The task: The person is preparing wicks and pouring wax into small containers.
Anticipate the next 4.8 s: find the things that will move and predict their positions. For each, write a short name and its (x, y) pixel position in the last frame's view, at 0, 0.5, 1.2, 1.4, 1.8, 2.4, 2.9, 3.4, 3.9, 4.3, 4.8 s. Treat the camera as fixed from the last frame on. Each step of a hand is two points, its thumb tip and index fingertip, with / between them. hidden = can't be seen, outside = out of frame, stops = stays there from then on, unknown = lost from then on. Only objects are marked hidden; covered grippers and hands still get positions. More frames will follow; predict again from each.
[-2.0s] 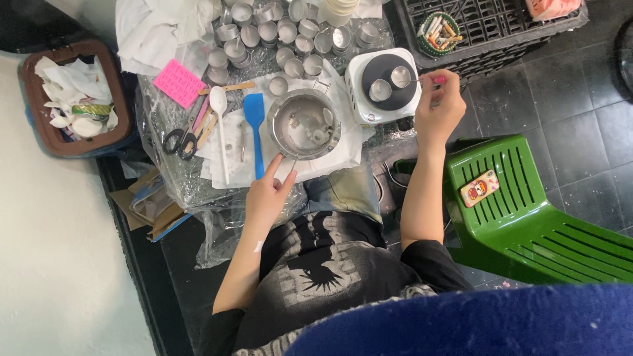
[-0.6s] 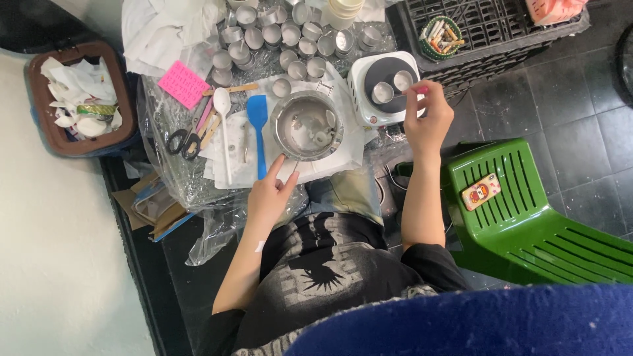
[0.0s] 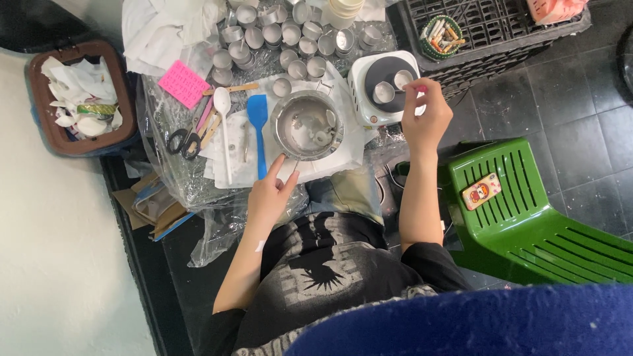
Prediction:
thin metal pick with pink end: (416, 89) (404, 95) (408, 96) (408, 96) (416, 96) (417, 95) (416, 90) (412, 88) (415, 93) (413, 88) (419, 86)

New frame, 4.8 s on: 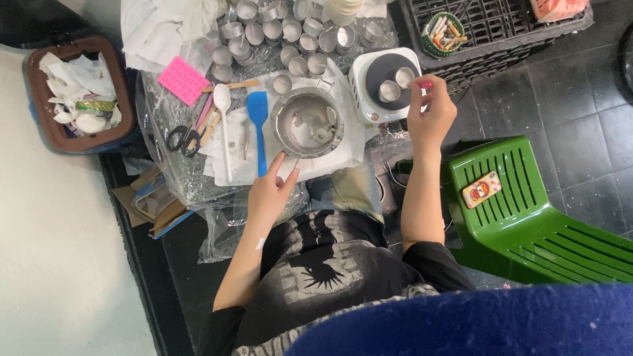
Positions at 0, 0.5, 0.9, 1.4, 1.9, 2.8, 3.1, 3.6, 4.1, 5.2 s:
small aluminium tealight cup: (405, 77) (405, 77) (405, 77) (405, 77) (405, 77) (405, 77) (405, 77) (405, 77) (408, 81) (327, 133)
metal tweezers: (246, 141) (246, 141) (246, 141) (246, 141) (273, 150) (328, 169) (364, 139) (420, 92) (426, 91) (344, 135)
thin metal pick with pink end: (419, 85) (438, 83) (426, 80) (439, 110) (370, 139) (346, 151) (338, 155) stops
left hand: (297, 174)/(283, 153) (297, 174)/(283, 152) (298, 174)/(283, 152) (301, 177)/(285, 155) (256, 156)/(249, 145) (326, 178)/(324, 168) (318, 173)/(309, 157) (317, 182)/(295, 162) (316, 182)/(291, 162) (317, 182)/(305, 179)
right hand: (416, 82)/(419, 79) (434, 78)/(437, 77) (423, 76)/(427, 74) (432, 103)/(433, 104) (363, 131)/(366, 132) (338, 174)/(333, 159) (391, 128)/(391, 126) (420, 90)/(422, 87) (420, 89)/(422, 88) (354, 131)/(349, 132)

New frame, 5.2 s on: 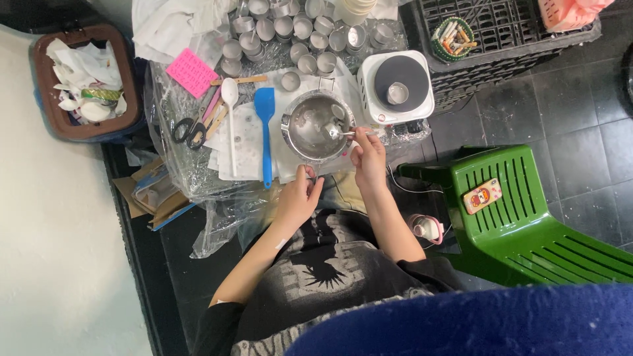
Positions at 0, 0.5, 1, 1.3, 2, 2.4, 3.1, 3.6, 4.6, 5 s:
small aluminium tealight cup: (334, 131) (334, 127) (335, 128) (335, 128) (334, 128) (333, 128) (400, 19) (388, 16) hidden hidden
metal tweezers: (351, 133) (352, 131) (351, 132) (351, 132) (352, 131) (351, 132) (414, 26) (400, 9) (429, 97) (424, 96)
right hand: (361, 130)/(355, 131) (363, 129)/(356, 130) (364, 130)/(356, 131) (364, 130)/(356, 132) (365, 131)/(358, 132) (363, 131)/(357, 133) (426, 15)/(427, 14) (397, 5)/(401, 3) (424, 99)/(431, 94) (414, 97)/(420, 96)

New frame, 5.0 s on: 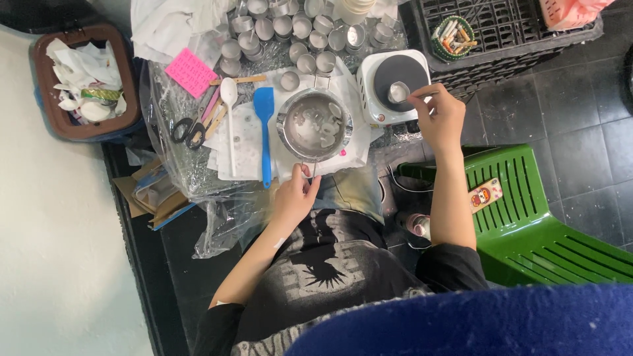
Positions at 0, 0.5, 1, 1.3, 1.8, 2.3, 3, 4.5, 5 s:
small aluminium tealight cup: (399, 93) (328, 131) (332, 127) (330, 126) (330, 126) (331, 128) (329, 129) (324, 132) (394, 24)
metal tweezers: (420, 96) (357, 131) (349, 136) (347, 132) (345, 132) (346, 135) (337, 145) (344, 141) (404, 30)
right hand: (411, 97)/(417, 97) (372, 128)/(377, 126) (359, 133)/(356, 135) (359, 131)/(356, 135) (360, 132)/(356, 135) (359, 135)/(356, 136) (339, 147)/(340, 148) (345, 136)/(350, 136) (408, 25)/(417, 25)

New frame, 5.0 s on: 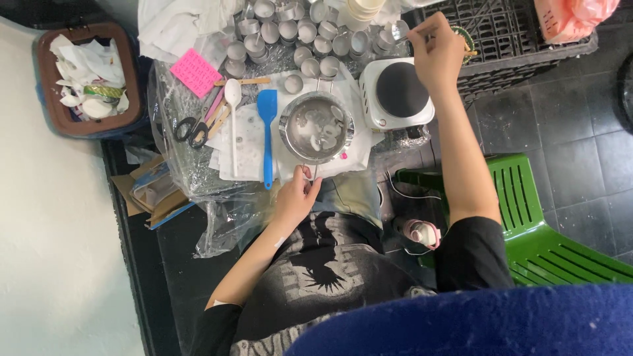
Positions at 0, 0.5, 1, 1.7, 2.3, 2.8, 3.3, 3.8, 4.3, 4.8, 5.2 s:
small aluminium tealight cup: (398, 31) (382, 35) hidden hidden hidden hidden hidden hidden hidden hidden hidden
metal tweezers: (408, 37) (395, 30) (368, 81) (331, 151) (321, 146) (356, 143) (337, 149) (336, 136) (335, 125) (349, 118) (307, 132)
small aluminium tealight cup: hidden hidden hidden (235, 57) (250, 75) (293, 129) (309, 144) (312, 143) (298, 137) (288, 133) (295, 139)
left hand: (320, 179)/(307, 176) (320, 178)/(307, 175) (325, 182)/(314, 178) (259, 73)/(247, 49) (252, 86)/(256, 74) (291, 137)/(299, 128) (307, 152)/(313, 136) (309, 151)/(309, 135) (298, 141)/(302, 129) (298, 136)/(292, 125) (303, 144)/(304, 127)
right hand: (412, 32)/(421, 32) (388, 28)/(400, 24) (426, 45)/(435, 46) (344, 157)/(346, 150) (329, 152)/(328, 148) (337, 147)/(349, 150) (323, 150)/(351, 158) (323, 146)/(340, 149) (331, 134)/(336, 125) (339, 124)/(356, 127) (316, 140)/(312, 119)

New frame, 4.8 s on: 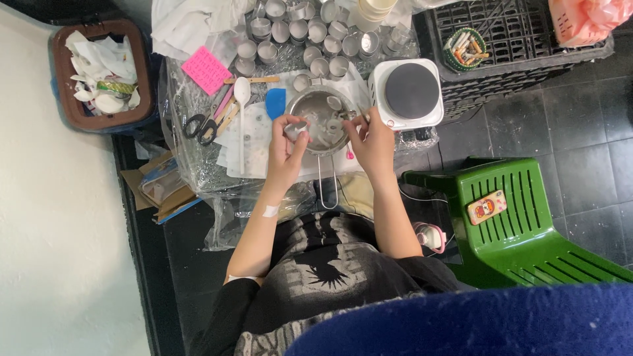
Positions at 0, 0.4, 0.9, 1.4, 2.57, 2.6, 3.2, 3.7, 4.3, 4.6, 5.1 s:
metal tweezers: (356, 117) (314, 129) (243, 128) (247, 118) stops
thin metal pick with pink end: (349, 154) (348, 150) (346, 146) hidden (338, 135) (338, 135) (343, 134) (351, 128) (341, 133) (326, 141) (326, 143)
small aluminium tealight cup: (295, 131) (301, 136) (244, 126) (292, 128) (305, 129) (303, 129) (305, 139) (289, 129) (299, 130) (302, 130) (304, 127)
left hand: (305, 134)/(299, 123) (309, 142)/(311, 125) (255, 123)/(249, 118) (282, 125)/(299, 113) (294, 131)/(308, 113) (293, 132)/(307, 115) (322, 133)/(321, 128) (306, 123)/(302, 116) (285, 115)/(307, 114) (288, 118)/(308, 114) (292, 125)/(302, 111)
right hand: (346, 122)/(363, 126) (322, 138)/(319, 117) (342, 151)/(350, 145) (373, 150)/(370, 149) (343, 140)/(338, 133) (343, 140)/(338, 133) (350, 139)/(344, 130) (360, 134)/(357, 129) (347, 142)/(344, 132) (337, 153)/(331, 140) (335, 155)/(331, 144)

